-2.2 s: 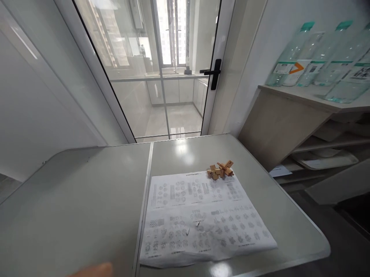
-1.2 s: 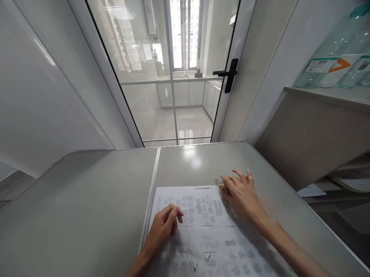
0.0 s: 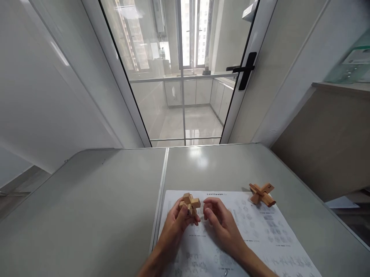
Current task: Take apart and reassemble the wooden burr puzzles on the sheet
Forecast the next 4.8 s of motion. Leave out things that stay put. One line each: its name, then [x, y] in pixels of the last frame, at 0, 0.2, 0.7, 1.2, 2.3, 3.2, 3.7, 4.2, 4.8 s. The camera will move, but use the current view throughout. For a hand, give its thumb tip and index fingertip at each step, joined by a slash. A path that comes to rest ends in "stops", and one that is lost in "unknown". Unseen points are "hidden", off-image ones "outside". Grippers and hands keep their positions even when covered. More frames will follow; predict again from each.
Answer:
light wooden notched bar: [189, 204] [191, 205] [191, 213] [194, 215] [199, 232] [196, 225] [200, 238] [199, 233] [197, 228]
light wooden notched bar: [190, 204] [191, 205] [192, 214] [198, 218] [204, 227] [201, 220] [207, 233] [207, 228] [205, 224]
light wooden numbered key bar: [189, 205] [191, 207] [190, 213] [191, 219] [196, 227] [193, 220] [194, 234] [194, 228] [193, 225]
left hand: [185, 203]/[194, 201] [184, 201]/[196, 205] [178, 198]/[196, 203] [204, 226]/[197, 207] [211, 249]/[205, 220] [210, 244]/[202, 213] [216, 268]/[206, 219] [216, 260]/[204, 215] [211, 250]/[201, 210]
right hand: [207, 209]/[204, 205] [204, 210]/[201, 210] [200, 216]/[195, 214] [200, 220]/[197, 216] [201, 235]/[205, 241] [203, 224]/[204, 234] [202, 226]/[206, 245] [202, 222]/[204, 239] [202, 219]/[204, 235]

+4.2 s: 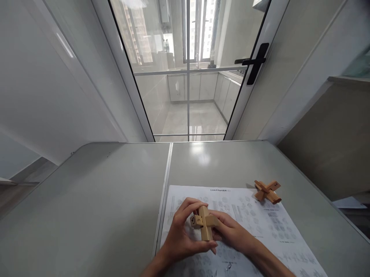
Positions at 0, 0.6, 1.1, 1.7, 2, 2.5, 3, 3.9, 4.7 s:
light wooden notched bar: [205, 225] [204, 220] [173, 190] [175, 194] stops
light wooden notched bar: [210, 221] [209, 217] [212, 202] [212, 201] [203, 212] [198, 216] [197, 213] [199, 218] [198, 218]
light wooden numbered key bar: [198, 221] [196, 217] [204, 206] [204, 204] [197, 210] [194, 214] [191, 213] [202, 216] [203, 215]
left hand: [219, 251]/[208, 208] [215, 242]/[205, 204] [181, 196]/[173, 180] [180, 197]/[170, 183] [190, 213]/[186, 193] [204, 221]/[203, 213] [203, 218]/[200, 217] [203, 217]/[201, 219] [202, 219]/[199, 222]
right hand: [206, 215]/[207, 232] [206, 212]/[207, 227] [213, 203]/[214, 217] [212, 202]/[214, 217] [207, 208]/[205, 219] [202, 212]/[199, 221] [202, 214]/[199, 223] [201, 217]/[199, 220] [203, 216]/[199, 219]

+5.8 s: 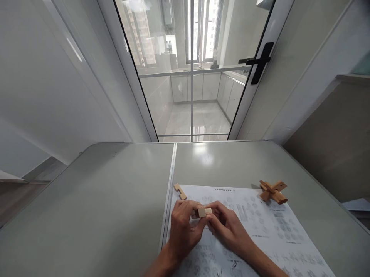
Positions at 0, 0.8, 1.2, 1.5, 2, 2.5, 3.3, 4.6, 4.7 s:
light wooden notched bar: [201, 213] [204, 217] [205, 218] [206, 219] [206, 219] [209, 223] [203, 216] [175, 193] [174, 194]
light wooden numbered key bar: [208, 211] [207, 210] [207, 210] [202, 213] [202, 213] [202, 217] [200, 220] [204, 206] [204, 206]
left hand: [205, 213]/[203, 215] [218, 242]/[206, 197] [215, 239]/[206, 205] [216, 234]/[208, 205] [218, 236]/[207, 207] [220, 236]/[209, 210] [214, 225]/[208, 216] [182, 199]/[174, 186] [182, 199]/[174, 186]
right hand: [207, 213]/[205, 217] [211, 215]/[208, 210] [211, 213]/[207, 211] [213, 211]/[209, 212] [213, 213]/[209, 214] [213, 211]/[215, 219] [213, 221]/[209, 221] [208, 211]/[212, 215] [208, 211]/[212, 215]

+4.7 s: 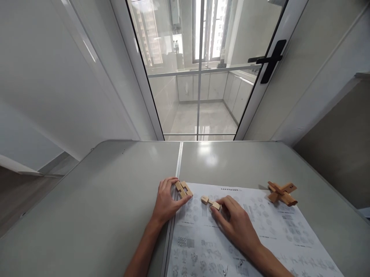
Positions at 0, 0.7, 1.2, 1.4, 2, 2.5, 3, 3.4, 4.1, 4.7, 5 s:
light wooden notched bar: [187, 189] [191, 193] [199, 206] [198, 205] [183, 189] stops
light wooden notched bar: [181, 190] [186, 196] [193, 208] [193, 208] [179, 192] stops
light wooden numbered key bar: [210, 203] [211, 203] [205, 206] [204, 205] [188, 187] stops
darker brown wooden cross puzzle: [282, 194] [282, 194] [282, 194] [282, 194] [282, 194] [281, 191] [266, 186] [228, 213] [210, 204] stops
left hand: [188, 196]/[180, 183] [193, 202]/[187, 187] [205, 221]/[201, 194] [206, 218]/[201, 195] [190, 192]/[180, 182] [191, 190]/[173, 175] [198, 198]/[196, 187] [213, 213]/[214, 199] [213, 215]/[211, 191] [211, 215]/[210, 192] [212, 218]/[210, 193]
right hand: [213, 208]/[217, 212] [212, 209]/[219, 214] [213, 217]/[207, 211] [214, 217]/[207, 209] [232, 193]/[226, 195] [281, 180]/[262, 183] [251, 185]/[250, 196] [219, 227]/[231, 252] [217, 214]/[218, 233] [218, 214]/[223, 230] [217, 214]/[222, 229]

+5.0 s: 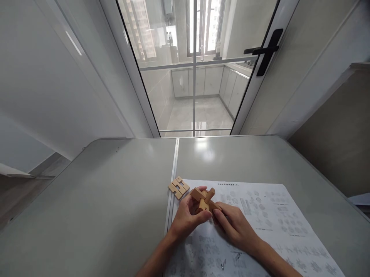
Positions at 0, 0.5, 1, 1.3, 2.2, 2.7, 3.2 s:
darker brown wooden cross puzzle: [205, 201] [203, 199] [212, 210] [212, 208] [213, 212] [212, 210] [209, 210]
left hand: [209, 215]/[206, 189] [217, 217]/[201, 184] [225, 233]/[212, 190] [222, 230]/[212, 191] [229, 245]/[212, 189] [220, 225]/[207, 186] [210, 211]/[198, 181]
right hand: [214, 210]/[219, 225] [219, 203]/[212, 203] [217, 198]/[218, 208] [219, 196]/[219, 205] [219, 203]/[217, 206] [223, 203]/[220, 205] [220, 208]/[216, 207]

